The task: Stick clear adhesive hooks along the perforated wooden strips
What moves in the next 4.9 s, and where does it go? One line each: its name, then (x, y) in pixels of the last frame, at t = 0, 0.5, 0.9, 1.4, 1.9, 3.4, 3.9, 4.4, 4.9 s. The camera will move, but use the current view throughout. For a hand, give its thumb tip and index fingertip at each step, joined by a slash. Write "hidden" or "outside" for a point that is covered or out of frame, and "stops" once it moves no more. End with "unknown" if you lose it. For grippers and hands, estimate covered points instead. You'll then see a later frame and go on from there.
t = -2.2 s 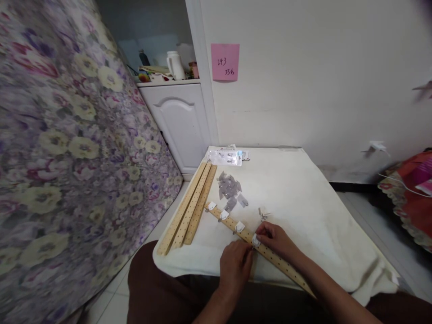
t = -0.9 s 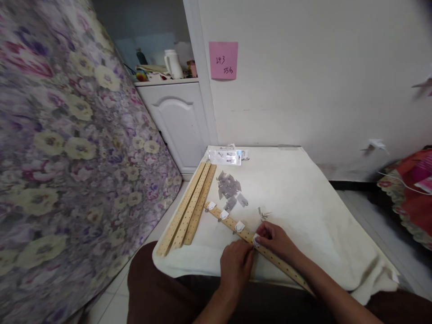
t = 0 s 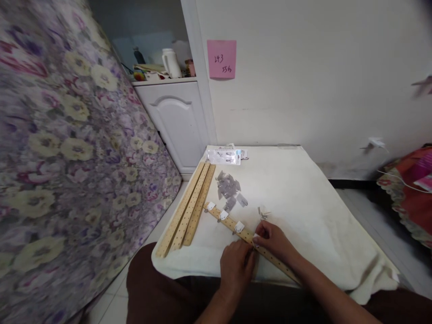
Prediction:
white adhesive hook: (263, 215) (263, 215) (263, 215) (276, 216) (274, 227) (280, 255) stops
left hand: (252, 253)/(255, 250) (251, 252)/(254, 252) (249, 255)/(253, 248) (247, 254)/(252, 249) (256, 253)/(257, 249) (266, 278)/(277, 259) stops
right hand: (256, 240)/(259, 237) (256, 239)/(257, 235) (276, 217)/(270, 210) (283, 216)/(282, 218) (278, 229)/(278, 227) (283, 253)/(276, 250) stops

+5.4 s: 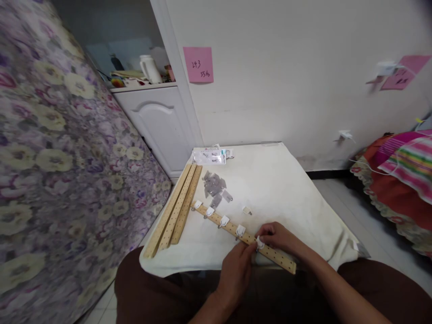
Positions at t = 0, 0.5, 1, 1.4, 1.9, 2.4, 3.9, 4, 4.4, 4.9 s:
white adhesive hook: (247, 211) (247, 211) (247, 211) (247, 211) (246, 211) (253, 231) (259, 253) (257, 253) (263, 255) (286, 245)
left hand: (248, 259)/(258, 243) (248, 259)/(260, 244) (246, 260)/(259, 245) (246, 260)/(257, 243) (245, 261)/(255, 245) (244, 246)/(250, 231) (259, 244)/(254, 248) (257, 243)/(253, 247) (262, 244)/(259, 250) (283, 276)/(282, 277)
right hand: (262, 240)/(258, 241) (261, 241)/(258, 242) (260, 242)/(259, 241) (261, 232)/(260, 232) (253, 215)/(252, 217) (259, 233)/(261, 234) (261, 252)/(261, 247) (262, 258)/(262, 251) (262, 246)/(264, 242) (285, 238)/(287, 238)

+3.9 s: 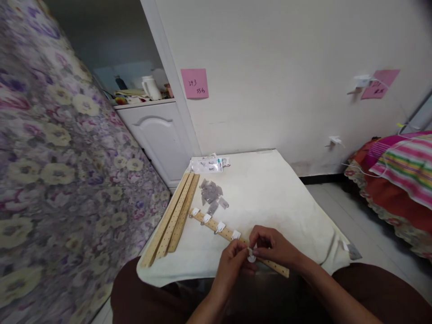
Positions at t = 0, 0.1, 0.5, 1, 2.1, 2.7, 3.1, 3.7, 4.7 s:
white adhesive hook: (251, 256) (249, 255) (255, 257) (278, 248) (281, 244) (283, 245) (282, 249) stops
left hand: (251, 247)/(248, 252) (250, 247)/(247, 251) (254, 246)/(252, 253) (276, 278)/(277, 281) (281, 261)/(283, 266) (278, 276)/(282, 276) (273, 272)/(284, 267) (271, 271)/(281, 256) (269, 268)/(281, 254)
right hand: (253, 254)/(253, 249) (253, 260)/(254, 253) (254, 248)/(256, 246) (277, 241)/(279, 241) (280, 241)/(280, 240) (282, 242)/(283, 240) (283, 246)/(281, 244) (282, 247)/(279, 245) (281, 248)/(278, 246)

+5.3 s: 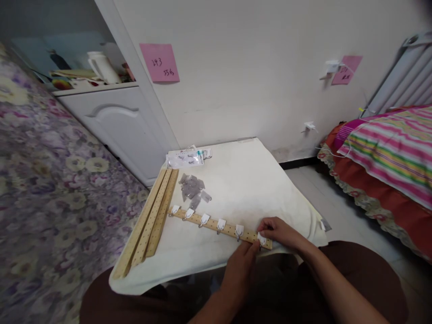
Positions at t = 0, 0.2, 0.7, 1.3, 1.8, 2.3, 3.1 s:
white adhesive hook: (262, 238) (262, 239) (261, 239) (260, 240) (260, 241) (259, 239) (256, 249)
left hand: (251, 259)/(262, 240) (252, 258)/(262, 241) (253, 258)/(263, 243) (252, 261)/(262, 243) (248, 265)/(258, 250) (225, 271)/(234, 267) (185, 256)/(192, 250)
right hand: (263, 235)/(260, 235) (262, 236)/(259, 235) (261, 242)/(259, 236) (260, 242)/(259, 237) (268, 234)/(267, 230) (269, 253)/(268, 243) (264, 254)/(262, 250)

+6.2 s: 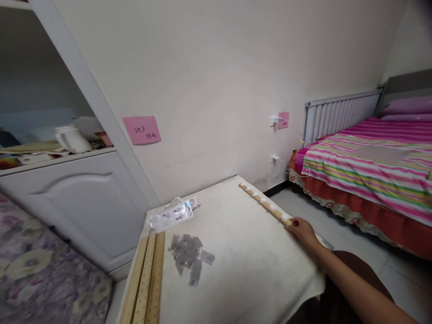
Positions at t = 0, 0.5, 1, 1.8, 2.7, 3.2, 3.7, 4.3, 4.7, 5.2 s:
bare perforated wooden strip: (157, 274) (157, 274) (157, 274) (157, 274) (164, 313) outside outside (233, 305) (230, 295) (222, 302)
right hand: (288, 227)/(289, 224) (290, 227)/(290, 225) (293, 249)/(293, 242) (281, 279)/(279, 269) outside outside unknown

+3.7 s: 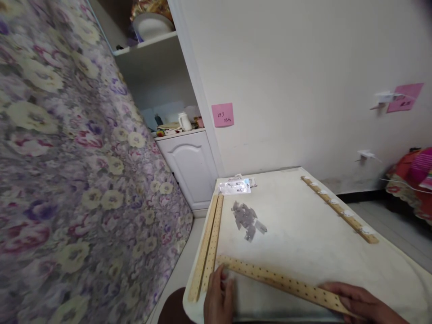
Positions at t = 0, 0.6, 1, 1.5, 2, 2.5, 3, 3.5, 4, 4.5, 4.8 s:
bare perforated wooden strip: (280, 282) (282, 260) (279, 252) (274, 251) stops
clear adhesive pad: hidden hidden hidden hidden hidden (253, 233) (236, 262) (237, 260) (241, 257) (238, 258) (234, 251)
left hand: (229, 280)/(223, 266) (229, 264)/(224, 249) (229, 258)/(227, 247) (227, 259)/(225, 248) (226, 259)/(225, 249) (225, 260)/(224, 251) (228, 256)/(236, 262) (236, 258)/(239, 255) (237, 259)/(242, 252) (230, 258)/(229, 250) (227, 259)/(225, 252)

